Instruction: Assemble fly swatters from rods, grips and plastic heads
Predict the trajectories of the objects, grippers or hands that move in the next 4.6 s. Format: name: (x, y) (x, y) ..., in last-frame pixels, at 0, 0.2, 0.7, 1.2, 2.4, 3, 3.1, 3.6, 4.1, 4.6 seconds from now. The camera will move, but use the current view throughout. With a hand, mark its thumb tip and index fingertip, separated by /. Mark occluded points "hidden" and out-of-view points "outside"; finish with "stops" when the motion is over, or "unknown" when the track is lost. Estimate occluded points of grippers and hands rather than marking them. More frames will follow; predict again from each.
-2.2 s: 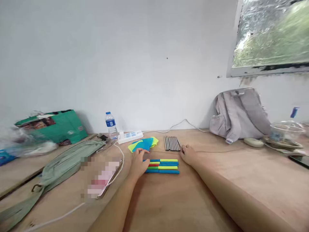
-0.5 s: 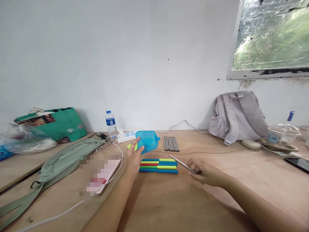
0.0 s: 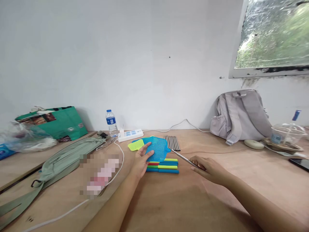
silver metal rod: (186, 160) (186, 160) (188, 162) (190, 166) (184, 165) (204, 150) (202, 151) (193, 162) (197, 163) (199, 166)
blue plastic swatter head: (157, 149) (157, 149) (156, 153) (159, 158) (156, 155) (203, 125) (211, 130) (219, 139) (235, 151) (239, 163)
blue handle grip: (168, 171) (168, 171) (168, 171) (168, 171) (168, 171) (169, 172) (169, 171) (170, 172) (171, 168) (176, 168)
left hand: (154, 151)/(151, 143) (154, 151)/(151, 143) (157, 155)/(150, 144) (163, 164)/(162, 157) (158, 156)/(152, 147) (168, 174)/(168, 170) (167, 173)/(168, 171) (168, 173)/(169, 172) (168, 170)/(170, 170) (173, 170)/(175, 169)
right hand: (193, 168)/(192, 167) (193, 168)/(192, 167) (196, 167)/(190, 165) (194, 170)/(193, 174) (189, 165)/(189, 175) (204, 147)/(200, 149) (200, 149)/(199, 152) (188, 164)/(191, 164) (196, 158)/(197, 163) (192, 162)/(197, 174)

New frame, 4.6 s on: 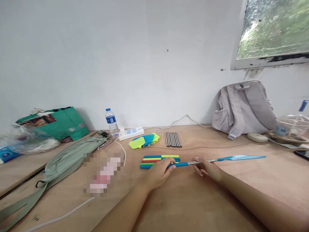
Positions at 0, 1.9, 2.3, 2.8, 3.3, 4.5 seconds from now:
silver metal rod: (201, 162) (215, 138) (230, 142) (227, 143) stops
blue plastic swatter head: (243, 157) (204, 120) (215, 132) (211, 134) stops
blue handle grip: (178, 164) (227, 157) (238, 147) (242, 150) (246, 154) (246, 154)
left hand: (175, 166)/(177, 165) (145, 148)/(145, 147) (138, 148)/(138, 146) (138, 149)/(139, 148) (139, 148)/(140, 149) (166, 160)/(169, 160)
right hand: (194, 157)/(199, 169) (212, 142)/(217, 142) (235, 149)/(231, 144) (232, 146)/(228, 142) (189, 151)/(184, 146) (187, 146)/(189, 146)

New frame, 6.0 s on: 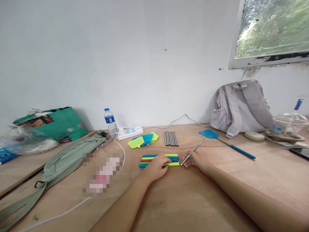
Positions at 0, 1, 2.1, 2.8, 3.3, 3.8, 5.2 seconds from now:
silver metal rod: (193, 152) (198, 152) (197, 164) (196, 154) (197, 154) (197, 154) (168, 160)
neon yellow handle grip: (170, 164) (175, 160) (175, 166) (179, 160) (179, 160) (180, 157) (190, 179)
neon yellow plastic swatter head: (136, 142) (136, 142) (136, 142) (136, 142) (136, 142) (137, 142) (149, 142)
left hand: (167, 166)/(173, 165) (173, 165)/(173, 158) (174, 171)/(171, 169) (145, 145)/(147, 145) (139, 150)/(138, 145) (139, 145)/(139, 144) (159, 150)/(157, 146)
right hand: (186, 152)/(185, 158) (193, 149)/(187, 154) (181, 162)/(181, 173) (185, 155)/(187, 161) (185, 154)/(186, 160) (184, 153)/(188, 160) (179, 177)/(184, 175)

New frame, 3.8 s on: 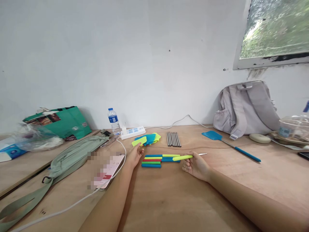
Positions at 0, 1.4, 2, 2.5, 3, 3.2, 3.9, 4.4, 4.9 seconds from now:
silver metal rod: (200, 155) (171, 160) (171, 160) (171, 160) (173, 162) (174, 163) (175, 158) (183, 151) (184, 158)
neon yellow handle grip: (182, 158) (192, 179) (193, 179) (194, 179) (195, 180) (196, 181) (195, 171) (198, 151) (198, 159)
neon yellow plastic swatter head: (139, 141) (152, 142) (151, 141) (150, 142) (150, 142) (152, 143) (152, 141) (159, 154) (160, 159)
left hand: (141, 145)/(141, 143) (162, 150)/(159, 146) (161, 151)/(159, 148) (160, 151)/(161, 149) (160, 151)/(160, 150) (162, 153)/(161, 153) (159, 150)/(160, 147) (163, 156)/(161, 147) (167, 161)/(166, 153)
right hand: (186, 153)/(190, 161) (181, 177)/(186, 176) (182, 178)/(188, 176) (183, 178)/(190, 174) (183, 179)/(190, 173) (185, 181)/(192, 174) (185, 173)/(187, 166) (194, 154)/(189, 151) (194, 162)/(194, 164)

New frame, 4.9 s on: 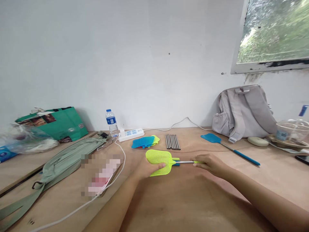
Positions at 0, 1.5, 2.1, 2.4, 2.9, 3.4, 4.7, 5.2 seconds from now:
silver metal rod: (184, 162) (228, 140) (228, 146) stops
neon yellow handle grip: (199, 162) (240, 147) (248, 156) stops
neon yellow plastic swatter head: (159, 162) (212, 134) stops
silver metal rod: (178, 142) (178, 142) (178, 142) (178, 142) (178, 142) (178, 142) (203, 161) (204, 162)
left hand: (166, 165)/(165, 157) (123, 146)/(127, 141) (124, 147)/(127, 143) (125, 147)/(128, 145) (143, 149)/(143, 151) (166, 166)/(170, 163) (165, 168)/(172, 167) (170, 168)/(175, 166)
right hand: (194, 166)/(194, 168) (239, 148)/(236, 145) (248, 146)/(248, 149) (248, 141)/(246, 143) (190, 155)/(184, 151) (183, 151)/(180, 150) (190, 163)/(191, 165) (195, 158)/(192, 162)

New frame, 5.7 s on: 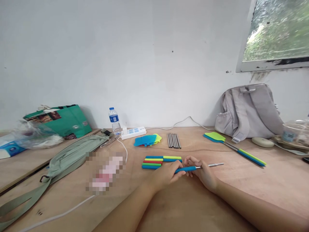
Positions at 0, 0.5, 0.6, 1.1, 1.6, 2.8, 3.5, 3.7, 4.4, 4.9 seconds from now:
silver metal rod: (209, 166) (213, 173) (213, 174) (206, 165) (205, 161) (204, 161) (204, 159) (197, 154) (187, 160) (186, 162)
blue handle grip: (185, 169) (188, 175) (188, 176) (182, 167) (186, 167) (183, 167) (185, 169) (202, 172) (200, 162) (199, 163)
blue plastic swatter head: (146, 140) (146, 140) (146, 140) (146, 140) (146, 140) (146, 140) (146, 138) (148, 141) (167, 185) (163, 187)
left hand: (183, 173)/(183, 173) (186, 179)/(187, 179) (186, 180)/(186, 180) (180, 168)/(180, 169) (144, 144)/(148, 147) (146, 146)/(149, 146) (138, 139)/(140, 133) (142, 138)/(137, 132) (177, 166)/(174, 164) (176, 170)/(171, 171)
right hand: (195, 162)/(187, 166) (192, 171)/(185, 174) (193, 171)/(185, 173) (191, 161)/(190, 173) (195, 160)/(205, 170) (193, 160)/(203, 169) (194, 160)/(202, 167) (193, 158)/(201, 165) (195, 165)/(190, 160) (194, 166)/(187, 161)

